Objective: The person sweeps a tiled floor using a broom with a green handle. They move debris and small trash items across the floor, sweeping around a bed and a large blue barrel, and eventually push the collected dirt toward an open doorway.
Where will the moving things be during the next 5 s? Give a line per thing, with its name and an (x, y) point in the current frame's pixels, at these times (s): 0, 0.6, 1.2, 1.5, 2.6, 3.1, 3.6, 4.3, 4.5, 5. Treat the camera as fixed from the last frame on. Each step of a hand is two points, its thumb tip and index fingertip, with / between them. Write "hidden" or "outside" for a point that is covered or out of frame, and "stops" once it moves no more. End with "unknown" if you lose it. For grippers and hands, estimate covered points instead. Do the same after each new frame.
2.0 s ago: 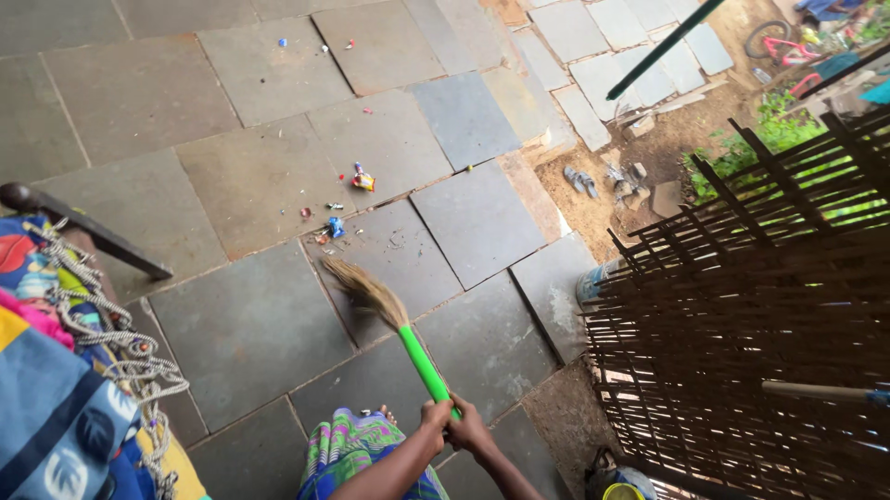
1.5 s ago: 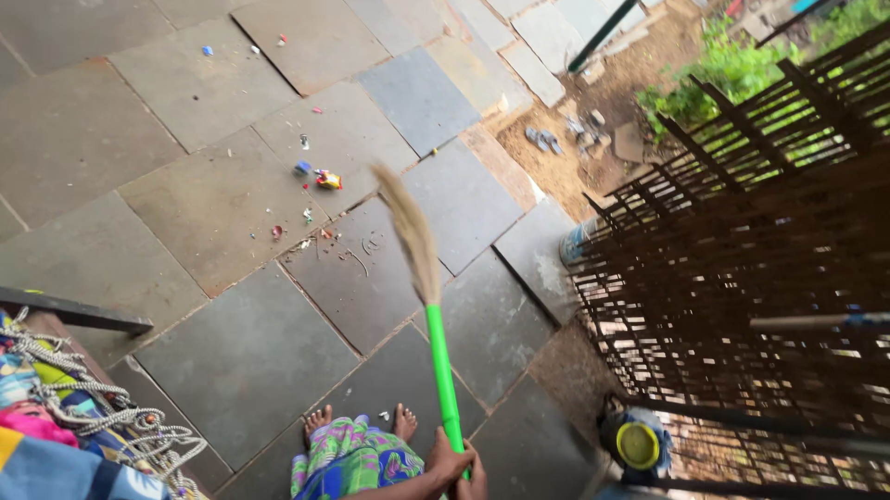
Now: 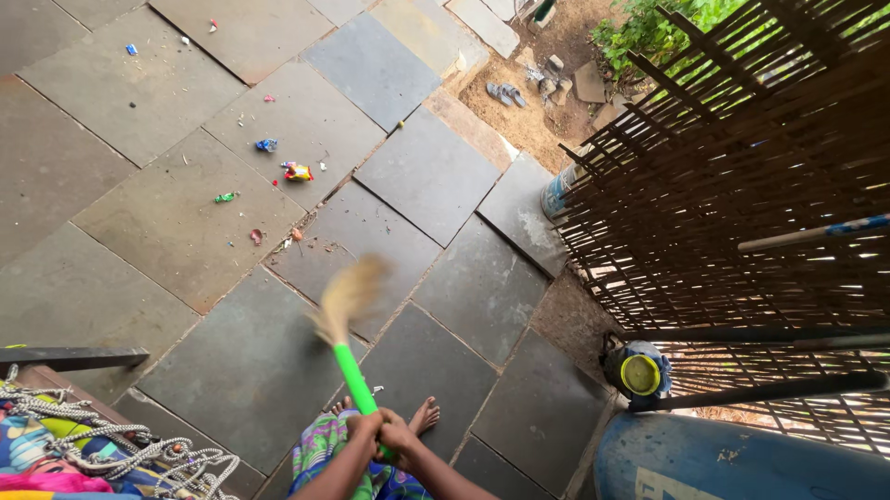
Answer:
grass broom with green handle: (345, 357) (487, 325) (443, 291) (543, 307) (559, 265) (475, 233) (480, 234) (425, 235) (408, 257) (405, 255)
yellow and red snack wrapper: (298, 172) (298, 172) (298, 172) (298, 172) (298, 172) (298, 172) (298, 172) (321, 120) (280, 143) (280, 143)
left hand: (387, 403)/(378, 415) (491, 433)/(478, 412) (484, 376)/(470, 368) (551, 418)/(534, 400) (553, 345)/(544, 354) (498, 290)/(499, 312) (484, 281)/(485, 295) (479, 302)/(475, 311) (461, 296)/(463, 299) (464, 322)/(468, 332)
right hand: (366, 422)/(359, 406) (467, 431)/(487, 405) (468, 390)/(474, 364) (538, 408)/(548, 393) (547, 336)/(553, 329) (494, 284)/(491, 277) (469, 292)/(470, 281) (464, 318)/(467, 306) (448, 309)/(452, 291) (463, 350)/(466, 326)

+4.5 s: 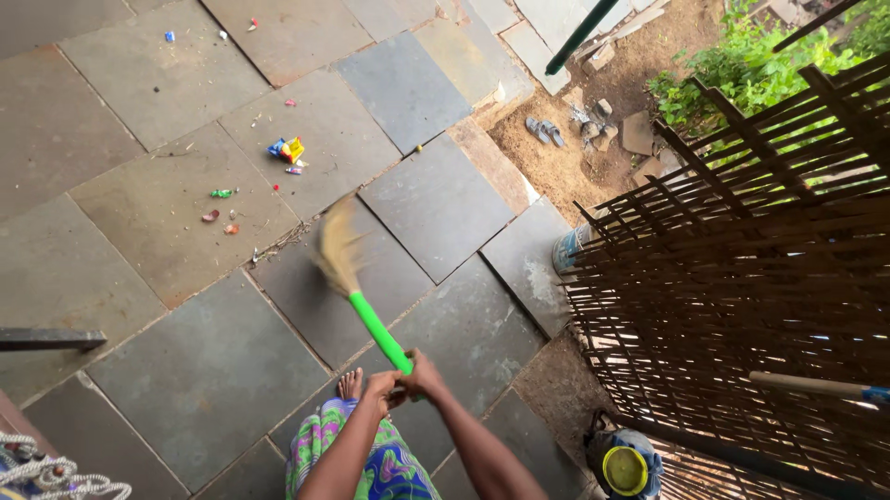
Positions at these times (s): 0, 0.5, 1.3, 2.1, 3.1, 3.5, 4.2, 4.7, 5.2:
grass broom with green handle: (362, 304) (357, 302) (297, 346) (257, 364) (264, 377) (257, 361) (252, 363) (261, 350) (300, 317)
left hand: (410, 360)/(413, 362) (405, 392)/(410, 401) (335, 425)/(341, 432) (324, 437)/(331, 448) (333, 444)/(339, 444) (330, 445)/(330, 455) (326, 437)/(329, 442) (325, 446)/(331, 452) (321, 395)/(334, 420)
right hand: (391, 371)/(405, 350) (394, 426)/(408, 395) (307, 460)/(323, 439) (296, 465)/(309, 440) (328, 482)/(338, 458) (308, 494)/(324, 464) (315, 465)/(325, 446) (305, 478)/(319, 453) (314, 414)/(333, 393)

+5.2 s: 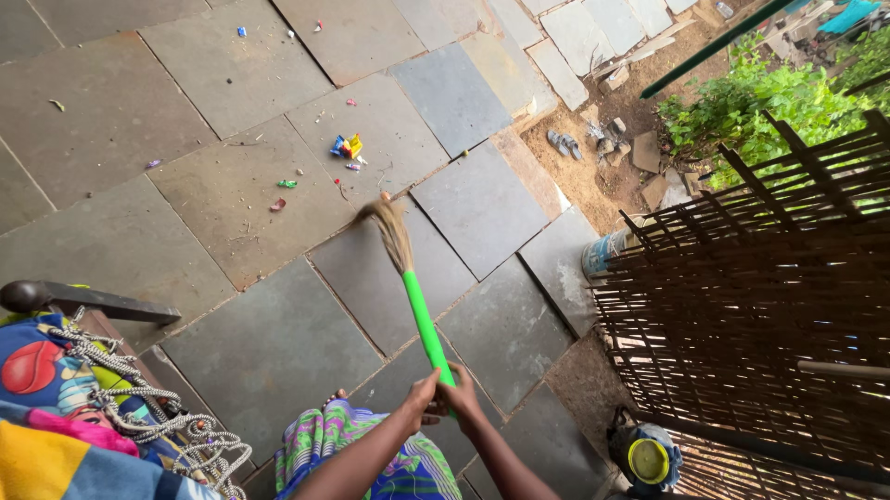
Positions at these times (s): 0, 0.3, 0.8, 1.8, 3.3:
grass broom with green handle: (416, 297) (450, 299) (406, 267) (508, 266) (460, 255)
left hand: (439, 366)/(447, 389) (477, 387)/(474, 397) (454, 344)/(446, 344) (520, 349)/(515, 357) (507, 333)/(503, 345)
right hand: (435, 381)/(444, 365) (450, 408)/(460, 391) (444, 367)/(442, 336) (499, 358)/(509, 338) (487, 343)/(487, 322)

